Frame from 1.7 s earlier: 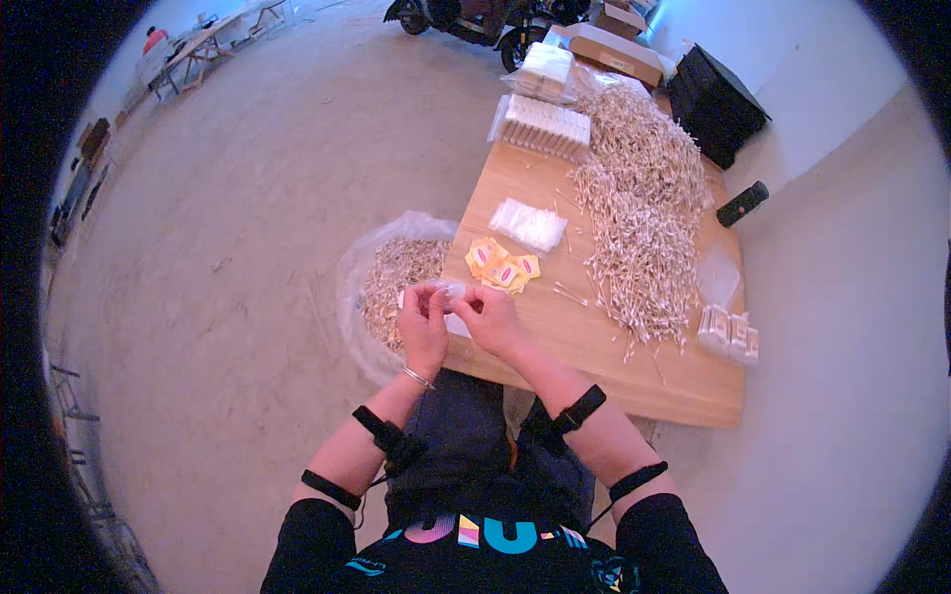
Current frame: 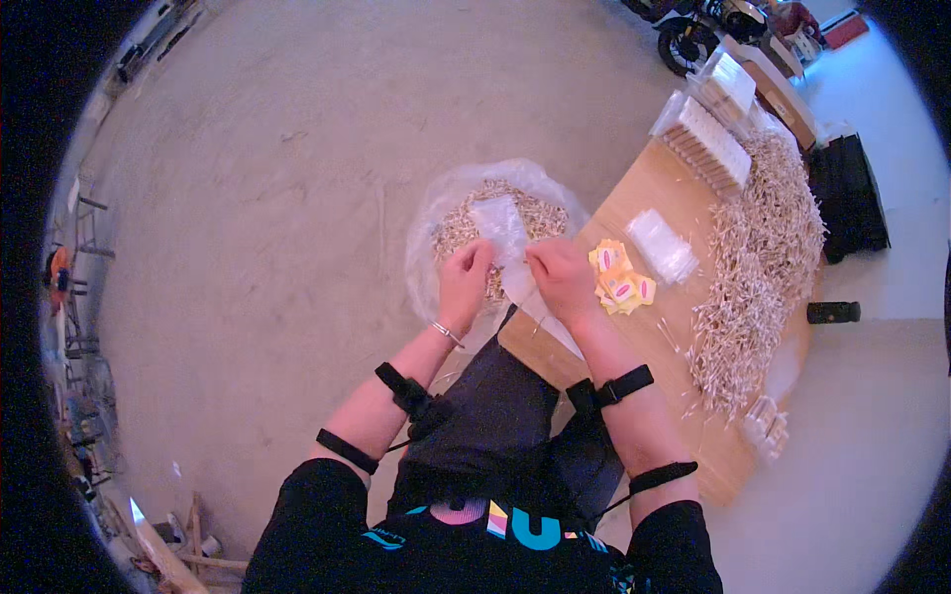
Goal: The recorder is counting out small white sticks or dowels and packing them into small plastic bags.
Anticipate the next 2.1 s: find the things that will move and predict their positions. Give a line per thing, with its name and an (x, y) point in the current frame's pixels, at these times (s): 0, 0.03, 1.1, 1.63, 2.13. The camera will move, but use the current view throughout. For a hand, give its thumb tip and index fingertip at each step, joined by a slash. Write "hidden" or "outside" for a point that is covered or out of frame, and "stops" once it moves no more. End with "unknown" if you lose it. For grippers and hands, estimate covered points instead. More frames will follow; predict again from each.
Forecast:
small clear plastic bag: (499, 227) (497, 224) (502, 270) stops
left hand: (490, 251)/(492, 239) (489, 251)/(491, 241) (512, 301)/(509, 307) (554, 325)/(560, 288) (640, 334)/(657, 327)
right hand: (535, 258)/(536, 256) (531, 258)/(532, 256) (532, 266)/(535, 265) (650, 336)/(678, 328) (652, 366)/(669, 354)

